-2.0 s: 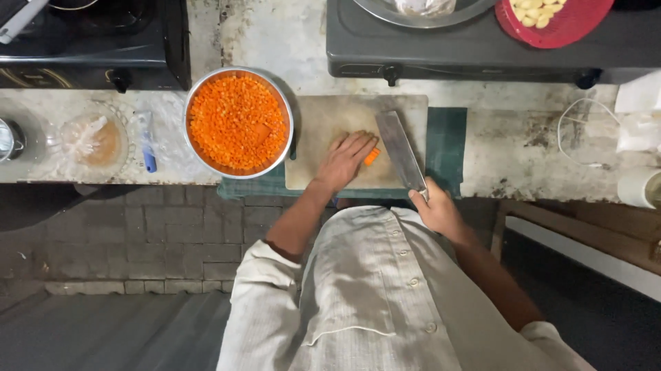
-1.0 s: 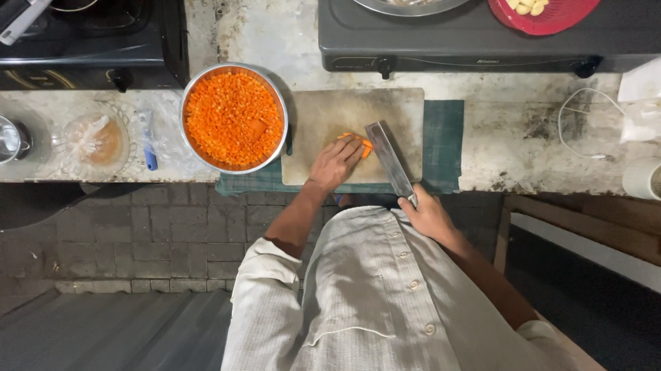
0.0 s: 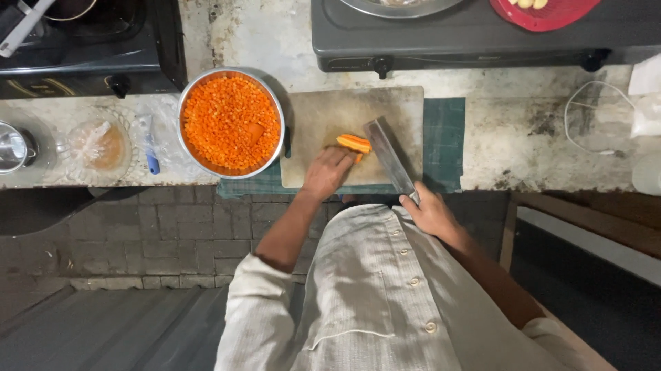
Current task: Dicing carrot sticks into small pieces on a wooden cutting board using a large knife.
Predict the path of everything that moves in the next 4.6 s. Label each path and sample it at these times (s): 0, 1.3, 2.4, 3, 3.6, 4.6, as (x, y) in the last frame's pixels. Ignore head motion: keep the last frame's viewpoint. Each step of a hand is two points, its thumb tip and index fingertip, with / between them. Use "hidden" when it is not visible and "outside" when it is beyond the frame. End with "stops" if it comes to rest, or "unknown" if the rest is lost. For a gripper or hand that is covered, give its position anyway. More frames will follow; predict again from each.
large steel cleaver: (391, 160) (373, 164) (370, 156) (362, 147) (362, 150) (355, 145)
right hand: (401, 198)/(412, 198) (389, 196)/(396, 184) (389, 190)/(396, 185) (381, 176)/(387, 167) (383, 180)/(389, 168) (376, 171)/(383, 161)

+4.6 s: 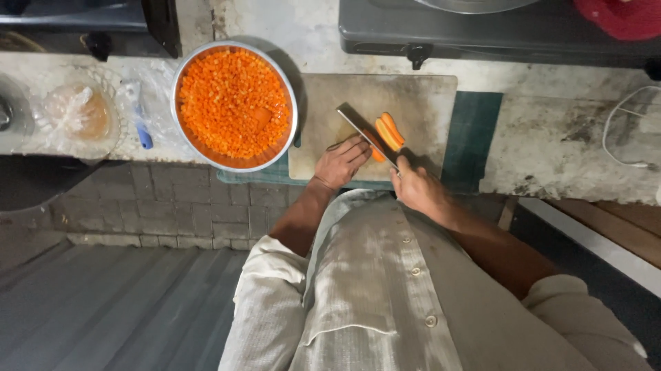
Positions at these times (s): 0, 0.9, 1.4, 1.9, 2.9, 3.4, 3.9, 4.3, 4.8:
large steel cleaver: (372, 141) (388, 161) (381, 154) (368, 136) (375, 145) (395, 142) (409, 161) (411, 168) (402, 172)
left hand: (366, 159)/(372, 152) (365, 159)/(370, 153) (364, 157)/(371, 152) (363, 159)/(370, 152) (365, 158)/(369, 153) (365, 157)/(365, 152) (366, 153)/(366, 129) (366, 153)/(379, 138) (362, 163)/(347, 141)
right hand: (393, 172)/(400, 161) (408, 196)/(416, 182) (403, 184)/(409, 175) (390, 170)/(397, 160) (397, 176)/(404, 165) (410, 178)/(414, 172) (418, 199)/(426, 200) (419, 207)/(429, 202) (414, 210)/(424, 208)

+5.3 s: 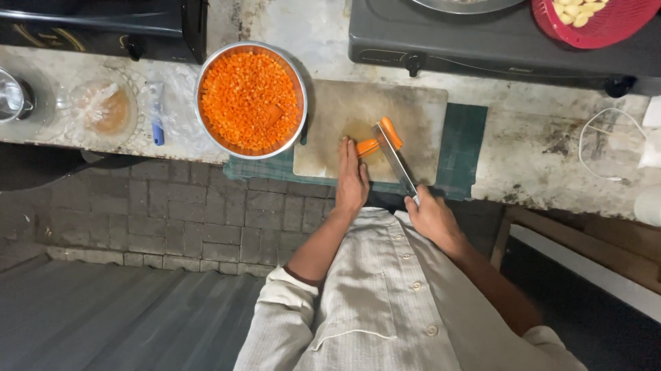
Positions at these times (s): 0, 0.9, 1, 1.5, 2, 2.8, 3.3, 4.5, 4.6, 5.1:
large steel cleaver: (399, 164) (396, 148) (390, 147) (380, 135) (377, 125) (376, 137) (370, 127) (358, 122) (358, 121) (361, 131)
left hand: (361, 163)/(352, 140) (367, 163)/(367, 155) (369, 165)/(368, 154) (369, 160)/(371, 160) stops
right hand: (407, 201)/(416, 202) (407, 184)/(416, 181) (402, 179)/(411, 177) (393, 170)/(402, 162) (393, 160)/(402, 146) (392, 172)/(401, 164) (388, 160)/(395, 152) (375, 154)/(382, 147) (376, 153)/(383, 146) (378, 164)/(386, 154)

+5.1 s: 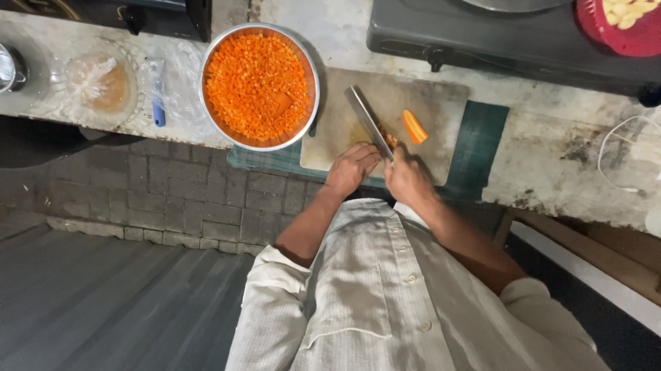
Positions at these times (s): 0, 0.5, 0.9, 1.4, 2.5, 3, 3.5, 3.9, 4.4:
right hand: (388, 163)/(397, 153) (396, 169)/(403, 162) (386, 159)/(393, 152) (392, 175)/(400, 167) (383, 155)/(390, 146) (384, 164)/(391, 159) (390, 176)/(397, 172) (380, 164)/(387, 158) (389, 168)/(398, 166)

